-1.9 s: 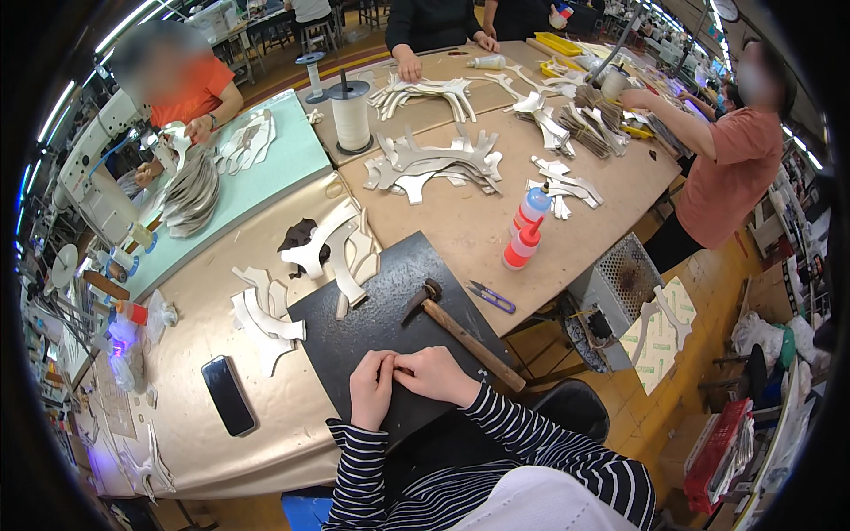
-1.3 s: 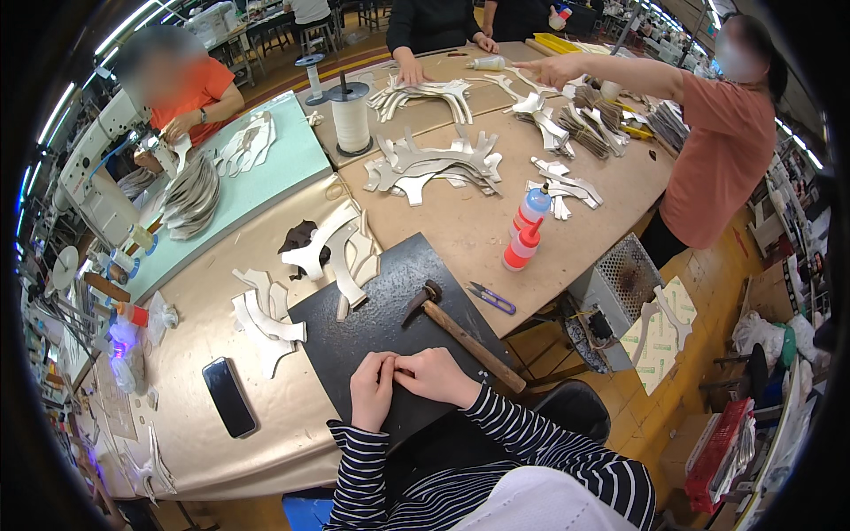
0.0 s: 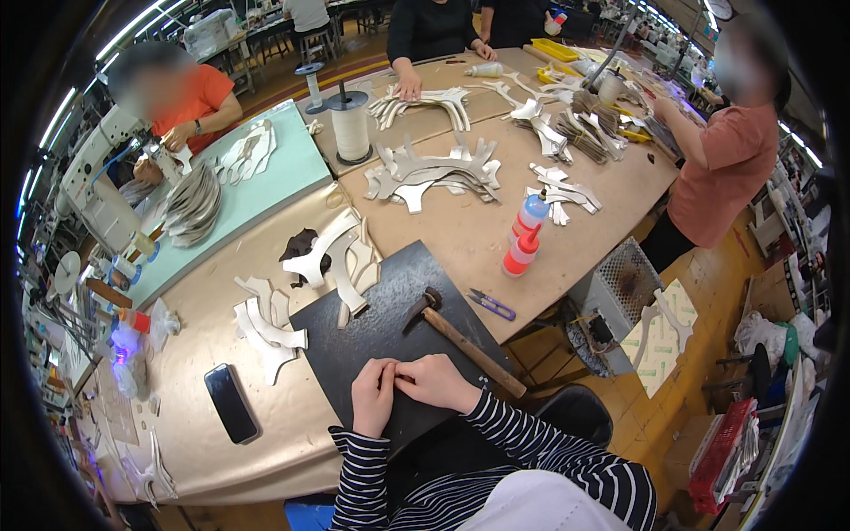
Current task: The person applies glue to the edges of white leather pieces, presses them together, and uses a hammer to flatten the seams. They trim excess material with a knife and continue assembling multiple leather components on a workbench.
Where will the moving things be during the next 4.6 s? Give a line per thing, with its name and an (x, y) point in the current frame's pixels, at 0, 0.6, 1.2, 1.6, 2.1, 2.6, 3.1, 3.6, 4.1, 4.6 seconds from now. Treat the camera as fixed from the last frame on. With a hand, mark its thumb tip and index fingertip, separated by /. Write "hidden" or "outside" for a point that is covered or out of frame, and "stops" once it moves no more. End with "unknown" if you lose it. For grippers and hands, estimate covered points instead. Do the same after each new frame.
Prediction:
left hand: (389, 366)/(394, 365) (386, 363)/(389, 362) (387, 357)/(389, 353) (391, 356)/(392, 351) (391, 356)/(392, 343) (393, 358)/(394, 346) (393, 362)/(394, 351) (396, 366)/(398, 353) (394, 367)/(398, 356) (387, 368)/(391, 357)
right hand: (395, 378)/(397, 376) (391, 373)/(392, 370) (392, 364)/(395, 361) (395, 363)/(395, 359) (398, 360)/(393, 352) (399, 361)/(394, 354) (398, 365)/(395, 359) (401, 368)/(399, 363) (400, 372)/(397, 366) unknown

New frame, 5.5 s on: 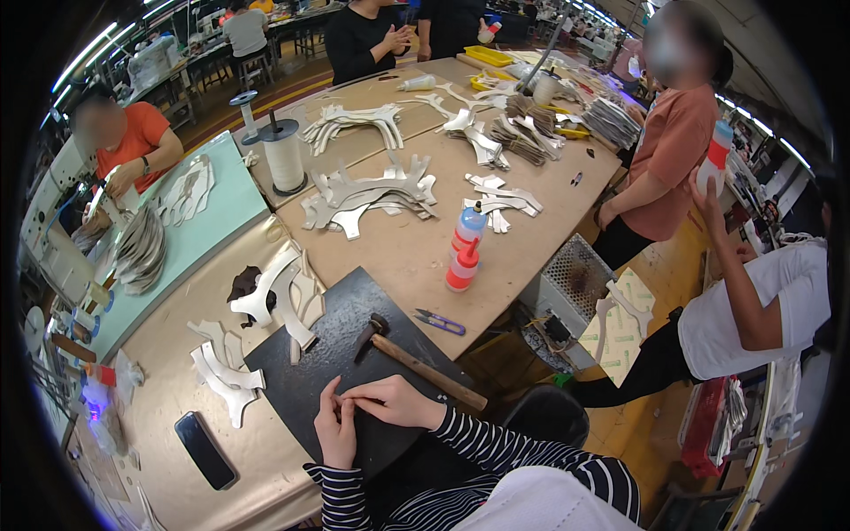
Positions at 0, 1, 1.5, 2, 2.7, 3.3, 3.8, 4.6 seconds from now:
left hand: (348, 400)/(339, 380) (342, 406)/(281, 414) (339, 406)/(279, 400) (347, 404)/(282, 383) (347, 402)/(311, 376) (355, 404)/(353, 401) (355, 402)/(353, 400) (348, 402)/(346, 394)
right hand: (357, 402)/(347, 394) (353, 412)/(363, 403) (350, 407)/(356, 395) (351, 407)/(357, 395) (356, 402)/(359, 395) (359, 406)/(364, 399) (359, 406)/(363, 398) (354, 402)/(357, 396)

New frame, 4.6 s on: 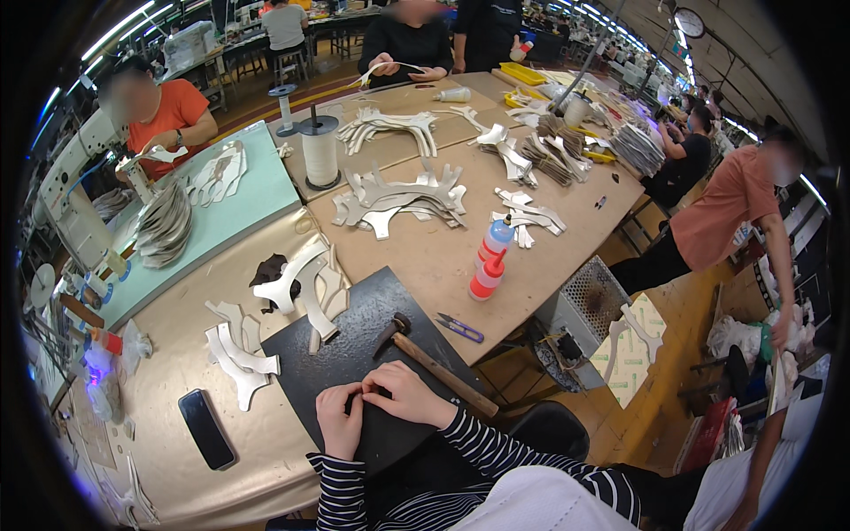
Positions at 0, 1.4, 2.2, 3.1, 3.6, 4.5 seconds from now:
left hand: (360, 397)/(359, 389) (367, 399)/(364, 390) (380, 399)/(366, 367) stops
right hand: (366, 397)/(371, 392) (366, 398)/(372, 394) (336, 486)/(313, 464) (328, 462)/(312, 438) (340, 452)/(317, 435) (334, 466)/(313, 444)

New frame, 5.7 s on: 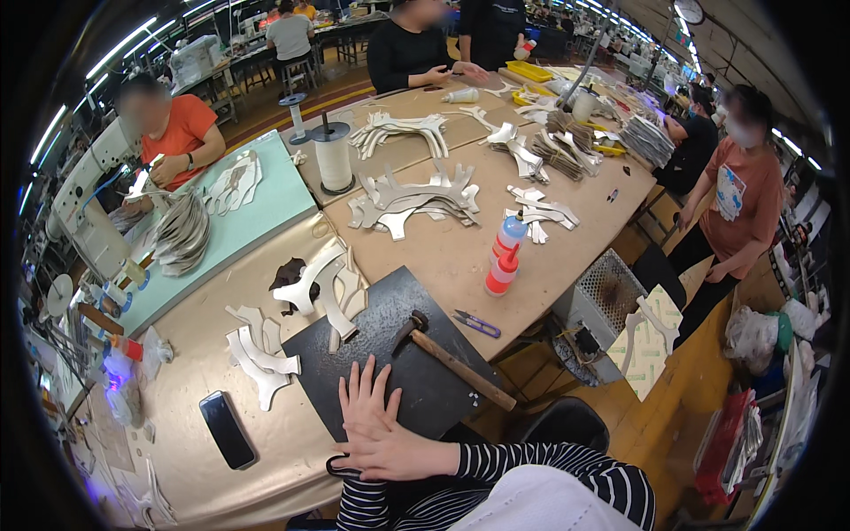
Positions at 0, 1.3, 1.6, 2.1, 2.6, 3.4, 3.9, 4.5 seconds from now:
small curved grey-white leather piece: (631, 331) (631, 331) (630, 328) (637, 329) (458, 347) (393, 360) (341, 389) (267, 433)
long Y-shaped white leather piece: (657, 323) (657, 323) (657, 323) (657, 323) (657, 323) (663, 307) (608, 289) (370, 372)
left hand: (396, 392)/(385, 366) (381, 392)/(373, 368) (386, 395)/(376, 370) (387, 392)/(376, 368) (455, 384)/(465, 373) (386, 384)/(383, 368) (335, 420)/(329, 397) (275, 457)/(255, 441)
right hand: (363, 471)/(335, 455) (629, 334)/(639, 327) (626, 350)/(635, 344) (640, 332)/(640, 328) (479, 397)/(479, 384) (666, 315)/(670, 311) (596, 301)/(596, 289) (372, 375)/(379, 363)

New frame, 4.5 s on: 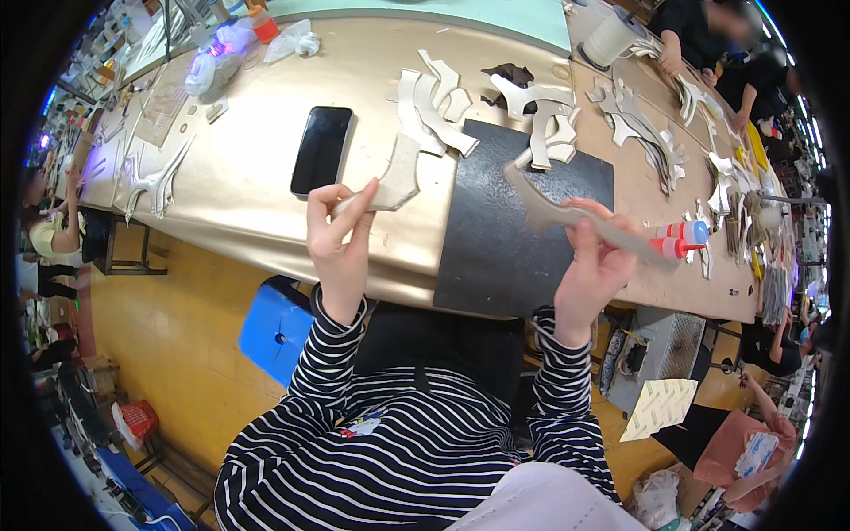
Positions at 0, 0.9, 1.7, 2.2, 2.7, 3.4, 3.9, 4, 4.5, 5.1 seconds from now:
small curved grey-white leather piece: (397, 181) (578, 278) (590, 278) (582, 280) (540, 267) (525, 264) stops
long Y-shaped white leather piece: (567, 216) (481, 239) (452, 218) (447, 218) (463, 183) stops
left hand: (369, 211)/(372, 178) (513, 322)/(531, 302) (462, 236)/(466, 243) (501, 251)/(509, 234) (499, 245)/(508, 236) (499, 248)/(512, 234) (502, 246)/(512, 234) (502, 247)/(515, 233) (501, 246)/(514, 233) (506, 253)/(517, 235)
right hand: (573, 221)/(591, 218) (559, 305)/(552, 291) (576, 292)/(576, 277) (579, 292)/(589, 271) (546, 273)/(550, 261) (532, 262)/(537, 253) stops

